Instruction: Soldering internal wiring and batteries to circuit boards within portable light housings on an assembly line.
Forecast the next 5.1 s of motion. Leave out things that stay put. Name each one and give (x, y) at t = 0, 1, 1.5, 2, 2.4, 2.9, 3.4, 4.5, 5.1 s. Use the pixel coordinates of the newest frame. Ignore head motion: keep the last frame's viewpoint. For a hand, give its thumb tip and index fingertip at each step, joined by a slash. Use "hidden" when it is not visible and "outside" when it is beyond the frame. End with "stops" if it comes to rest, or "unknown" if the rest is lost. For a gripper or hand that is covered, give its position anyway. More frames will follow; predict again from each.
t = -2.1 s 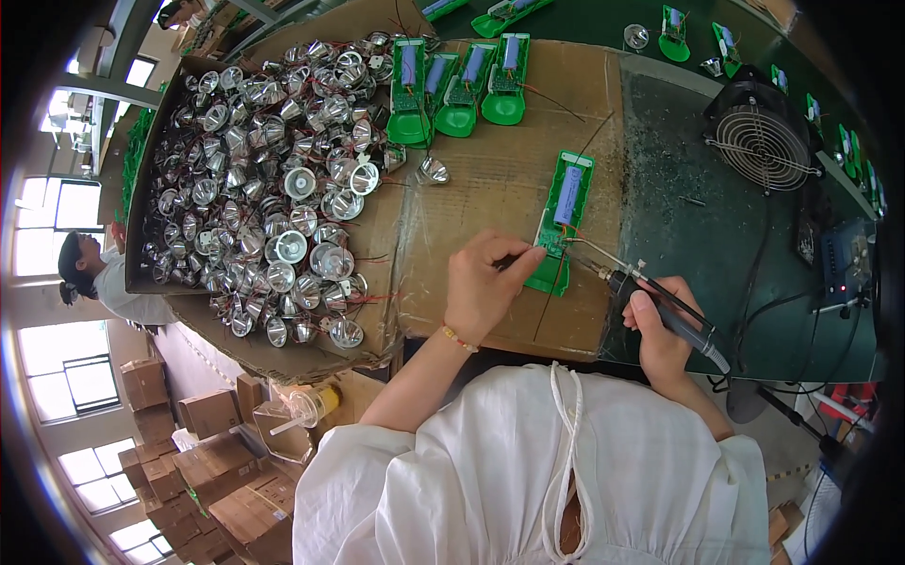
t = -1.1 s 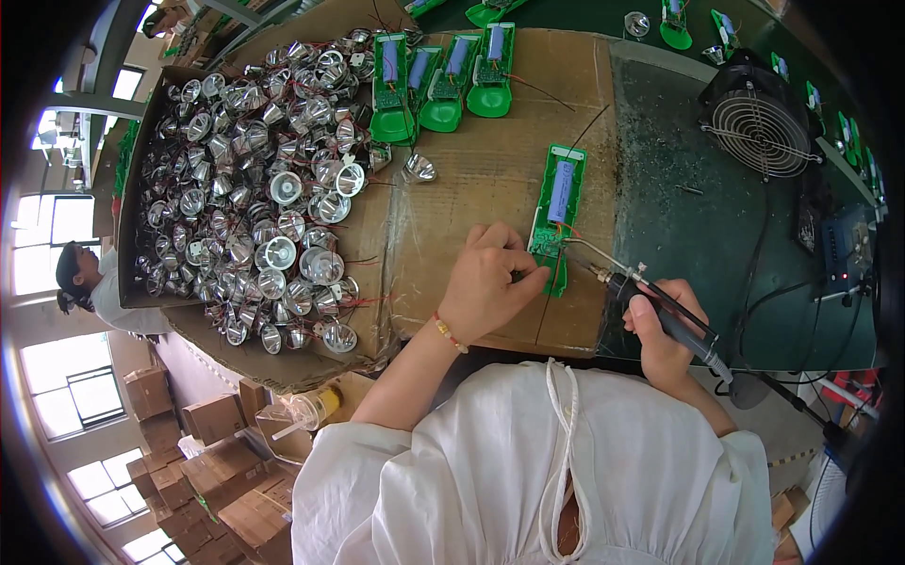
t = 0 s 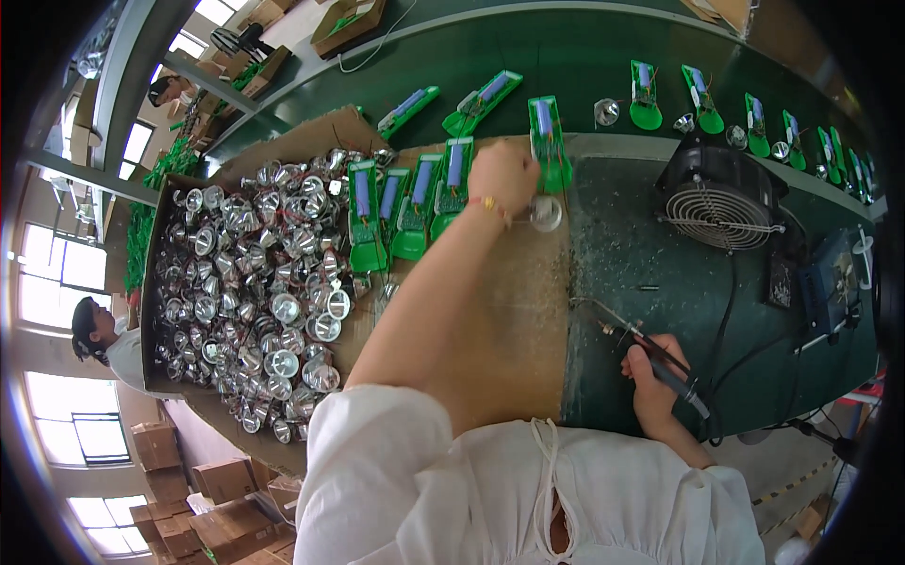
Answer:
soldering iron: (653, 364) (667, 351) (657, 356) (646, 389) (617, 397) (610, 403) (602, 400) (599, 388) (610, 393)
green light housing with battery: (549, 143) (629, 90) stops
silver reflector with wires: (544, 213) (606, 121) stops
silver reflector with wires: (398, 287) (398, 287) (428, 339) (440, 354) (478, 390) (483, 392) (487, 390) (480, 391) (479, 394)
left hand: (537, 164)/(530, 170) (410, 289)/(386, 302) (428, 323)/(418, 322) (444, 328)/(440, 326) (486, 370)/(484, 360) (488, 358)/(480, 356) (491, 356)/(481, 357) (496, 351)/(493, 349) (496, 351)/(492, 352)
right hand: (636, 346)/(640, 344) (649, 330)/(650, 327) (644, 341)/(645, 340) (630, 376)/(636, 367) (590, 389)/(599, 381) (580, 392)/(590, 384) (568, 387)/(581, 380) (568, 375)/(579, 369) (587, 380)/(594, 371)

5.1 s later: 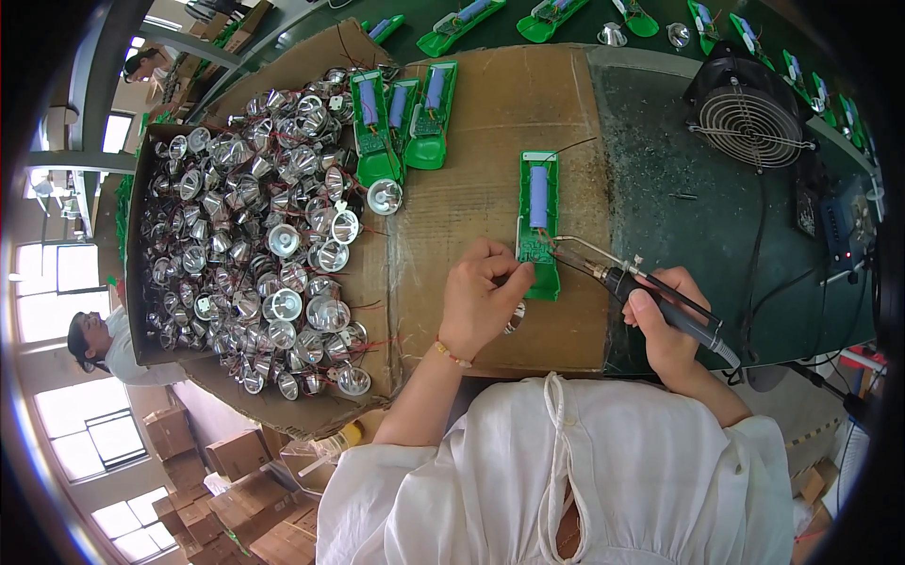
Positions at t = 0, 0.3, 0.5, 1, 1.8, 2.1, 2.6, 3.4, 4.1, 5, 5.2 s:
soldering iron: (662, 307) (695, 286) (715, 269) (702, 284) (696, 273) (709, 250) (708, 241) (675, 305) (678, 298) (688, 300) (686, 308)
green light housing with battery: (537, 225) (537, 225) (537, 225) outside outside stops
green light housing with battery: (552, 17) (552, 17) (552, 17) (552, 17) (556, 53) (558, 198) (554, 204) stops
silver reflector with wires: (513, 318) (514, 317) (517, 322) (499, 40) (600, 8) stops
silver reflector with wires: hidden hidden hidden hidden hidden (343, 222) (341, 221) (517, 268) hidden (507, 267) (508, 272)
left hand: (528, 268)/(522, 272) (525, 267)/(518, 268) (511, 273)/(507, 278) (499, 13)/(491, 18) (570, 80)/(562, 35) (585, 255)/(560, 187) (370, 224)/(361, 219) (541, 251)/(534, 254) (533, 246)/(528, 250) (547, 275)/(541, 265) (534, 255)/(528, 258)
right hand: (637, 292)/(642, 283) (674, 264)/(676, 259) (691, 246)/(690, 243) (665, 265)/(677, 259) (668, 254)/(675, 249) (689, 232)/(688, 228) (689, 224)/(688, 222) (642, 287)/(652, 278) (648, 278)/(655, 266) (659, 282)/(664, 268) (652, 289)/(657, 274)

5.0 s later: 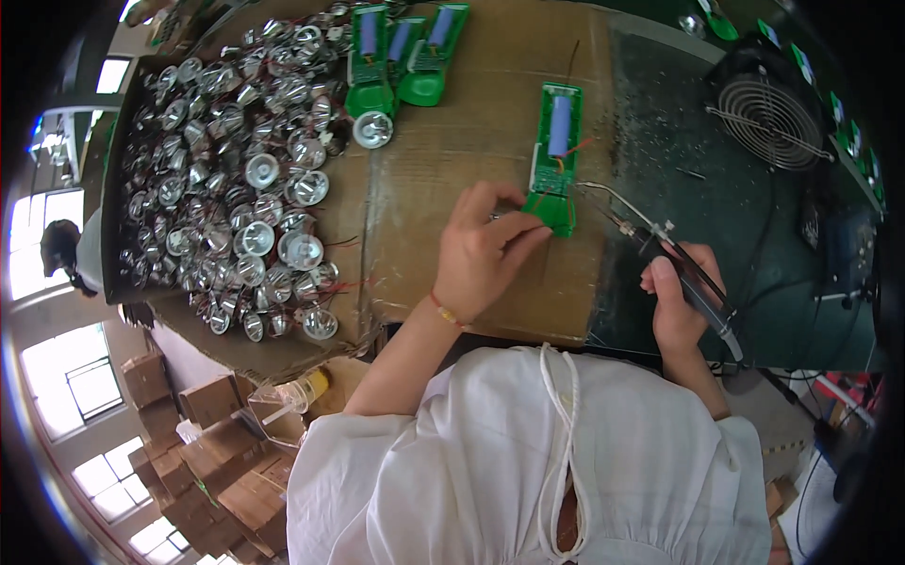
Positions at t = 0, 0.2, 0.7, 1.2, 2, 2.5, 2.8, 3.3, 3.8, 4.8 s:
soldering iron: (686, 282) (682, 290) (668, 261) (698, 274) (685, 259) (688, 245) (698, 235) (708, 244) (711, 251) (660, 292)
green light housing with battery: (554, 158) (554, 158) (554, 158) (554, 158) (689, 2) (714, 12) stops
green light housing with battery: outside outside outside outside outside (571, 3) (544, 165) (547, 174) stops
silver reflector with wires: (498, 215) (498, 219) hidden hidden (664, 14) (682, 14) stops
left hand: (539, 232)/(534, 220) (528, 208)/(521, 210) (531, 200)/(523, 209) (529, 199)/(520, 208) (650, 3)/outside (563, 40)/outside (534, 190)/(502, 128) (416, 190)/(403, 177) (362, 194)/(340, 178) (516, 211)/(512, 213)
right hand: (657, 257)/(665, 245) (649, 263)/(656, 249) (637, 235)/(640, 232) (663, 247)/(667, 238) (657, 232)/(665, 231) (666, 221)/(673, 223) (673, 208)/(679, 209) (689, 213)/(692, 214) (697, 225)/(697, 221) (620, 268)/(633, 258)

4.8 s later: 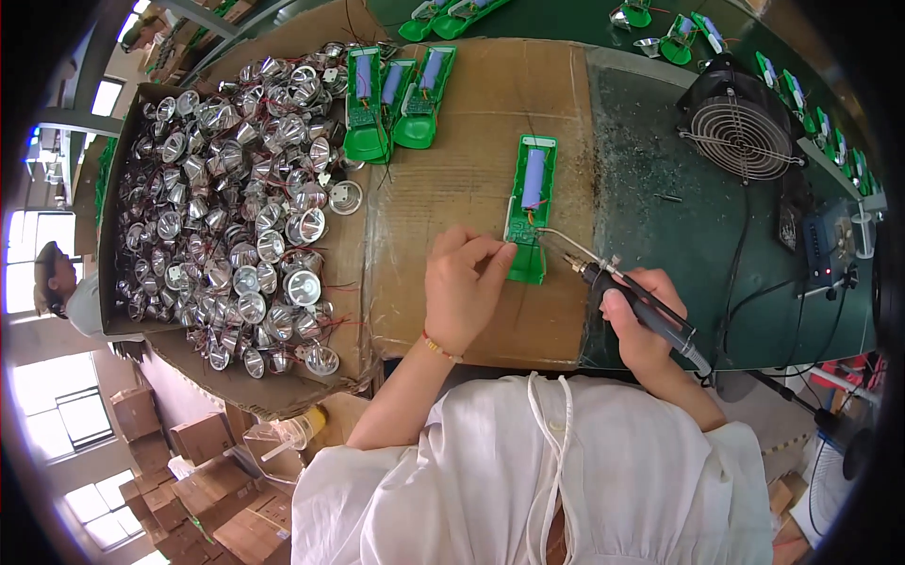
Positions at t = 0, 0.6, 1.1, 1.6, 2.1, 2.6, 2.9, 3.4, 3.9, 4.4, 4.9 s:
soldering iron: (643, 311) (638, 299) (654, 309) (646, 313) (664, 302) (674, 289) (674, 303) (674, 269) (681, 268) stops
green light housing with battery: (529, 208) (529, 208) (529, 208) (529, 208) (529, 208) (572, 27) outside stops
green light housing with battery: (467, 14) (467, 14) (467, 14) (467, 14) (467, 14) (467, 14) (525, 3) (509, 173) (505, 213) stops
silver reflector with wires: hidden hidden (497, 309) (503, 303) (509, 298) (562, 71) (601, 17) stops
left hand: (503, 247)/(500, 249) (512, 241)/(504, 252) (517, 243)/(509, 254) (524, 248)/(514, 249) (526, 252)/(515, 257) (562, 53)/(550, 51) (524, 26)/outside (514, 200)/(494, 147) (340, 200)/(313, 191) (405, 231)/(391, 213) (437, 280)/(447, 256)
right hand: (604, 293)/(616, 281) (599, 278)/(608, 274) (620, 290)/(628, 280) (610, 290)/(618, 283) (640, 281)/(643, 272) (646, 266)/(652, 263) (641, 277)/(649, 276) (650, 249)/(652, 250) (655, 240)/(656, 244) stops

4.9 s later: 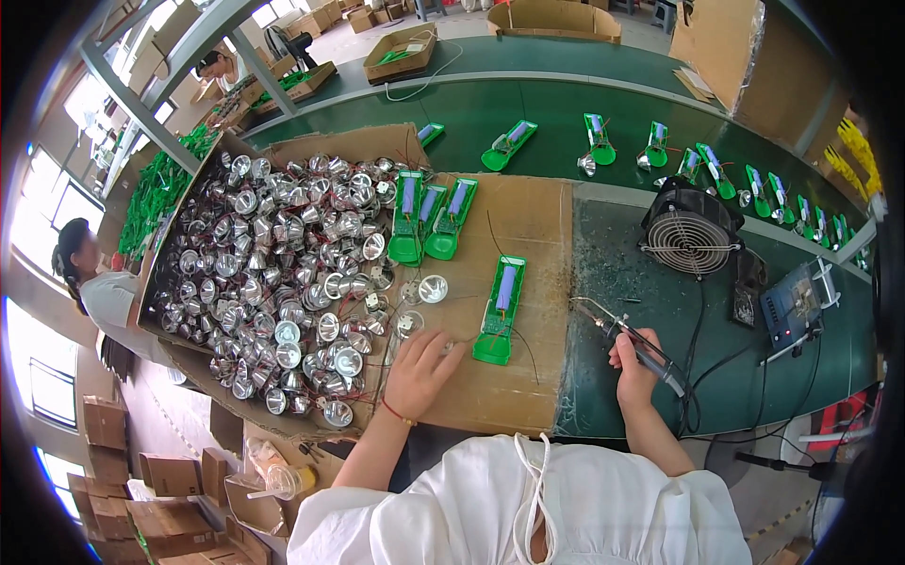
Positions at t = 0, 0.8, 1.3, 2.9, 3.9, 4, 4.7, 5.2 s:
soldering iron: (643, 353) (646, 352) (601, 375) (584, 377) (590, 378) (592, 378) (599, 376) (621, 369)
silver reflector with wires: hidden (425, 362) (457, 347) (461, 377) hidden hidden hidden hidden
left hand: (444, 360)/(455, 341) (426, 339)/(426, 333) (482, 339)/(476, 340) (475, 345)/(474, 341) (495, 343)/(488, 343) stops
right hand: (622, 332)/(623, 334) (627, 334)/(628, 335) (568, 363)/(578, 355) (559, 366)/(566, 365) (561, 365)/(569, 361) (562, 365)/(569, 360) (569, 361)/(576, 357) (595, 357)/(602, 358)

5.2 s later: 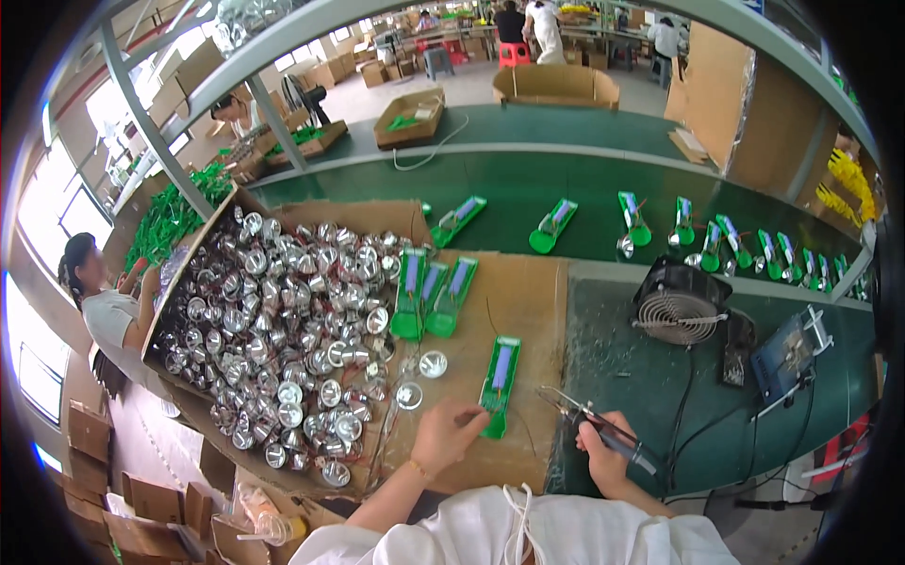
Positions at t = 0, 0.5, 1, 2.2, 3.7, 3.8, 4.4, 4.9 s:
soldering iron: (608, 434) (617, 419) (613, 427) (633, 410) stops
green light housing with battery: (498, 387) (576, 271) (606, 234) stops
green light housing with battery: (553, 226) (553, 226) (559, 218) (504, 375) stops
silver reflector with wires: hidden (556, 331) (588, 263) stops
silver reflector with wires: (433, 364) hidden hidden (430, 372) (457, 425) (451, 425) (453, 425) (457, 433)
left hand: (484, 415)/(481, 412) (553, 291)/(548, 297) (558, 241)/(562, 212) (444, 390)/(452, 370) (463, 393)/(464, 388) (456, 388)/(459, 390) (457, 389)/(457, 391) (466, 392)/(468, 397)
right hand: (583, 424)/(590, 424) (597, 408)/(602, 409) (592, 415)/(600, 415) (610, 396)/(614, 398) stops

